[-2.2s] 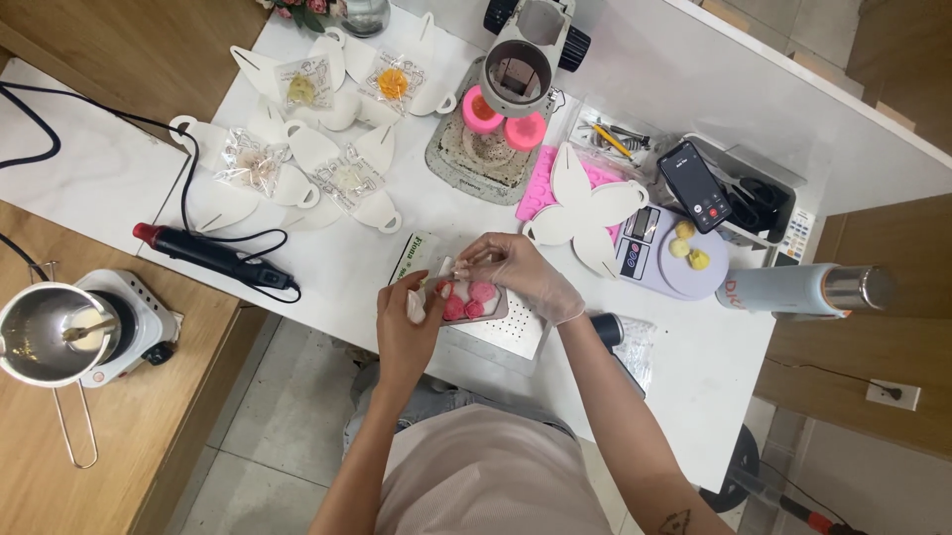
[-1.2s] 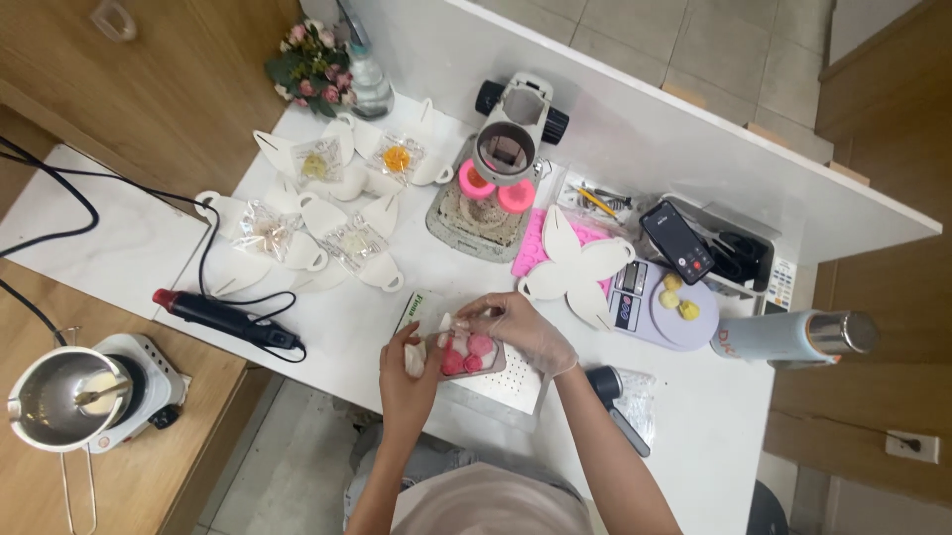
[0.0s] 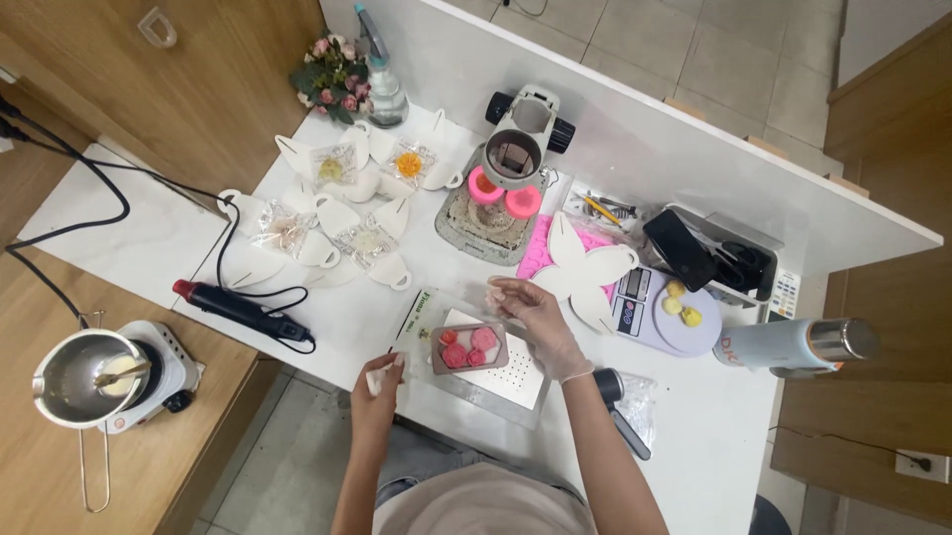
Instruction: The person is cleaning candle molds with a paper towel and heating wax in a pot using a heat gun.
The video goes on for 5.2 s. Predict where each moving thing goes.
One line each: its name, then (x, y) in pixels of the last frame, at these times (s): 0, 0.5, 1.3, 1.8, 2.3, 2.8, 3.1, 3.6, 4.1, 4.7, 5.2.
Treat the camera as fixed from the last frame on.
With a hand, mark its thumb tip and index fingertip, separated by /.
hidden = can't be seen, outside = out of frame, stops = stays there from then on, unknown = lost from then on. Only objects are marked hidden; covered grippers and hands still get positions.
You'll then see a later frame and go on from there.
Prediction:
crumpled white paper towel: (376, 380) (405, 376) (420, 367) stops
small pale pink wax flower: (495, 299) (492, 312) (456, 332) (458, 331) (455, 336) (454, 340) (456, 347) stops
left hand: (398, 365)/(400, 363) (429, 362)/(420, 351) (448, 352)/(429, 345) stops
right hand: (503, 300)/(493, 286) (501, 307)/(492, 293) (464, 336)/(462, 326) (465, 334)/(464, 323) (464, 340)/(462, 329) (462, 341)/(463, 332) (463, 343)/(467, 333) (467, 345)/(469, 334) (470, 348)/(469, 337) stops

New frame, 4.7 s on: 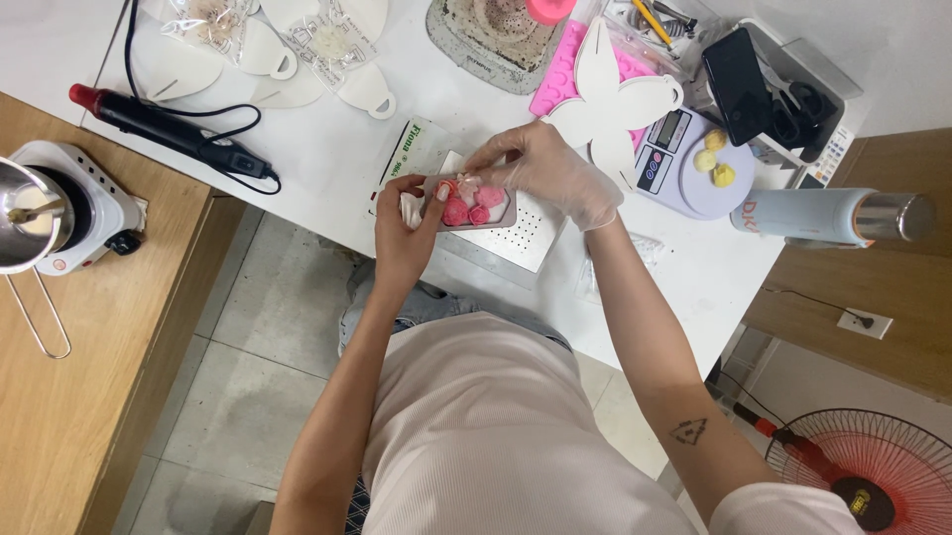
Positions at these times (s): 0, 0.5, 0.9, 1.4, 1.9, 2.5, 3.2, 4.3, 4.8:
crumpled white paper towel: (411, 208) (411, 210) (411, 211) (412, 213) (412, 213) (413, 215) (407, 218) (413, 255) (502, 346)
rectangular candle mold with pink roses: (476, 204) (477, 205) (476, 206) (476, 208) (478, 208) (480, 207) (506, 196) stops
left hand: (444, 191)/(423, 180) (443, 195)/(423, 182) (444, 193)/(423, 182) (446, 197)/(424, 183) (444, 196)/(425, 184) (443, 197)/(427, 178) (437, 200)/(416, 181) (441, 232)/(419, 215) unknown
right hand: (478, 185)/(472, 168) (482, 183)/(472, 168) (480, 185)/(471, 170) (479, 186)/(474, 170) (480, 186)/(471, 172) (476, 179)/(469, 166) (503, 165)/(498, 155) (552, 224)/(540, 202) (551, 227)/(544, 202)

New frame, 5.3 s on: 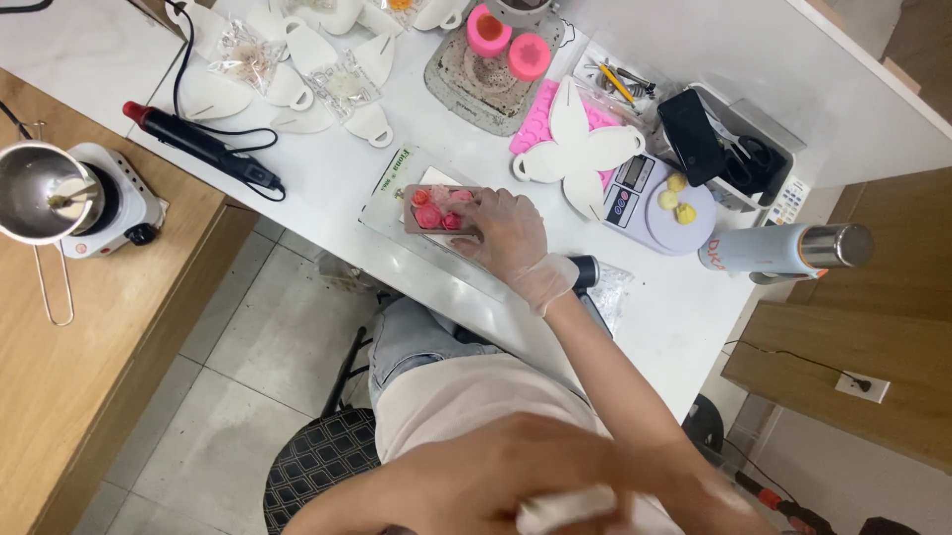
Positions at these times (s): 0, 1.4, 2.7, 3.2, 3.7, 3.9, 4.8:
crumpled white paper towel: (565, 508) (421, 342) (436, 273) (439, 276) (438, 269) (438, 265) (435, 209)
rectangular candle mold with pink roses: (443, 210) (412, 204) (437, 201) (435, 204) (444, 201) (446, 198) (462, 195)
small deep pink wax rose: (451, 221) (444, 226) (465, 223) stops
left hand: outside/(642, 522) (444, 363)/(477, 329) (455, 266)/(452, 241) (459, 270)/(455, 241) (460, 263)/(445, 223) (458, 260)/(444, 219) (438, 242)/(474, 199)
right hand: (455, 245)/(447, 202) (454, 247)/(450, 228) (469, 243)/(480, 216) (468, 245)/(484, 227) (472, 242)/(481, 227) (473, 241)/(483, 223) (484, 238)/(489, 214)

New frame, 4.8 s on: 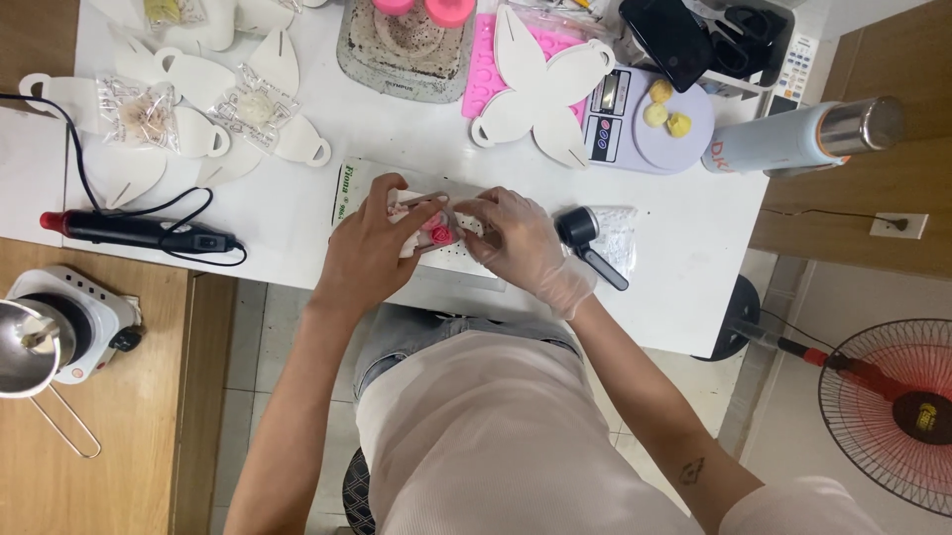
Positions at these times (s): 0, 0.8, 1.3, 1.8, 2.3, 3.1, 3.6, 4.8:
crumpled white paper towel: (402, 220) (379, 237) (382, 264) (387, 254) (376, 250) (362, 237) (363, 236) (371, 244)
small pale pink wax flower: (405, 209) (405, 209) (412, 207) (409, 196) (409, 190) (463, 175) (475, 199) (478, 223)
small deep pink wax rose: (440, 233) (449, 233) (456, 226) (463, 220) stops
left hand: (417, 252)/(439, 198) (397, 241)/(410, 184) (422, 263)/(361, 211) (424, 247)/(367, 202) (392, 240)/(391, 204) (378, 223)/(387, 202) (386, 228)/(391, 207) (395, 239)/(391, 215)
right hand: (464, 235)/(461, 209) (452, 247)/(454, 217) (412, 220)/(409, 196) (415, 210)/(406, 191) (416, 200)/(396, 179) (466, 171)/(447, 160) (473, 205)/(460, 194) (473, 236)/(461, 210)

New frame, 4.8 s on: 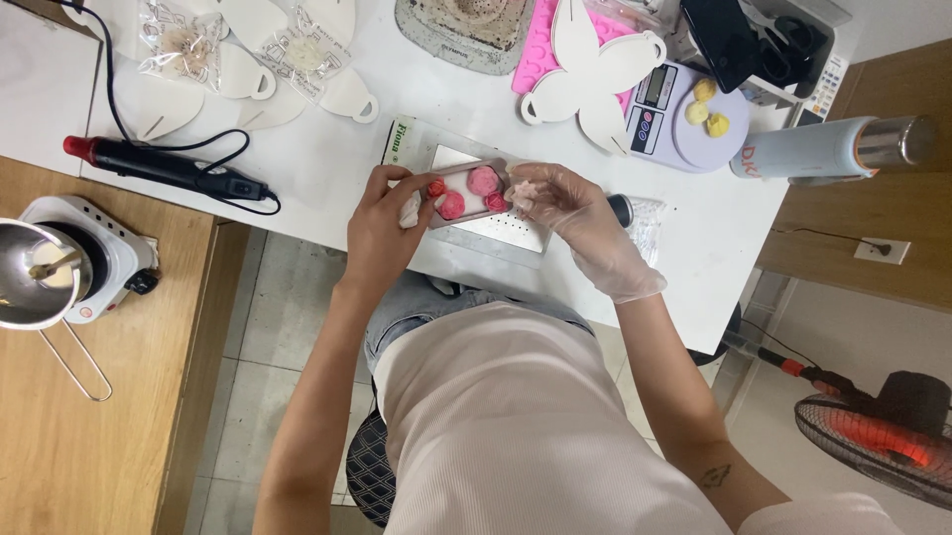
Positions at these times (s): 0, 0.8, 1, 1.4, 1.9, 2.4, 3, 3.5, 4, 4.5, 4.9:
crumpled white paper towel: (409, 208) (430, 229) (432, 226) (427, 225) (414, 223) (416, 220) (418, 207) stops
rectangular candle mold with pink roses: (467, 193) (467, 195) (466, 193) (461, 192) (457, 185) (456, 177) (454, 170) (454, 169) (451, 169) (444, 168) (440, 172)
small pale pink wax flower: (522, 193) (534, 198) (515, 222) (481, 242) (471, 221) (473, 205) (467, 194) stops
small deep pink wax rose: (494, 202) (494, 202) (494, 202) (494, 202) (494, 202) (494, 202) (494, 202) (494, 202) (494, 202) (475, 183) (471, 187)
left hand: (433, 205)/(432, 180) (464, 224)/(443, 181) (460, 220)/(440, 176) (456, 221)/(434, 167) (439, 225)/(441, 182) (435, 219)/(441, 179) (436, 208)/(440, 171) (445, 204)/(441, 168) stops
right hand: (520, 204)/(509, 178) (533, 211)/(528, 184) (509, 241)/(507, 210) (480, 254)/(482, 231) (470, 229)/(482, 220) (470, 211)/(481, 213) (479, 203)/(474, 210) (477, 203)/(469, 215) (477, 207)/(484, 210) (464, 194)/(475, 159) (473, 199)/(483, 170)

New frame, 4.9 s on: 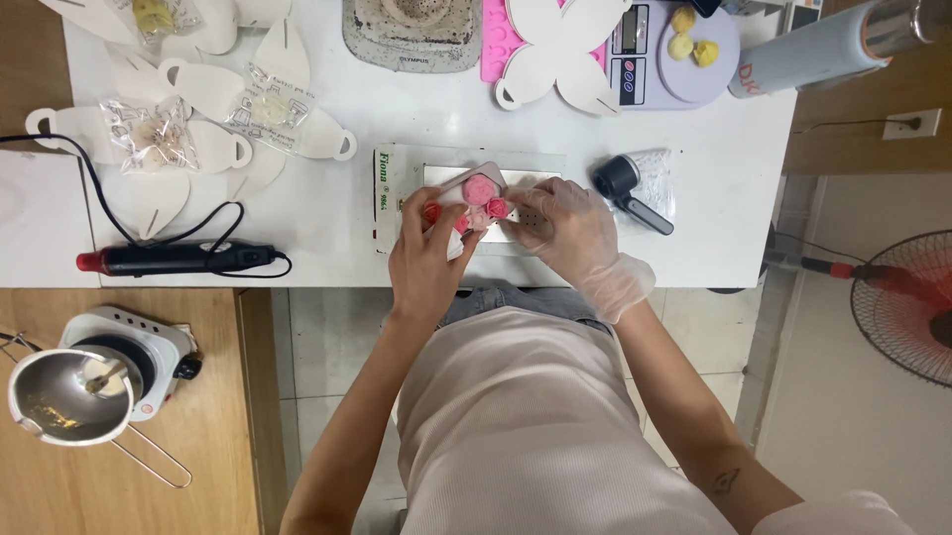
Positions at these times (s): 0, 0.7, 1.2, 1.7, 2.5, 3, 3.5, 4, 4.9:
crumpled white paper towel: (454, 244) (458, 241) (461, 242) (466, 241) (462, 242) (432, 242) (430, 237) (437, 233) (443, 233)
rectangular candle mold with pink roses: (466, 204) (470, 204) (471, 207) (474, 207) (478, 206) (494, 192) stops
small deep pink wax rose: (497, 208) (500, 208) (498, 210) (499, 211) (517, 202) stops
black smartphone: (727, 11) (727, 11) (727, 11) (727, 11) (727, 11) outside outside outside outside
left hand: (479, 234)/(461, 209) (483, 233)/(464, 210) (489, 234)/(473, 193) (492, 234)/(484, 188) (494, 231)/(470, 186) (458, 232)/(412, 189) (453, 230)/(405, 189) (456, 225)/(414, 183) (460, 223)/(423, 179)
right hand: (508, 227)/(512, 196) (511, 225)/(513, 203) (512, 223)/(514, 202) (510, 223)/(518, 208) (527, 220)/(532, 198) outside (680, 8)/outside (680, 7)/outside (677, 14)/outside

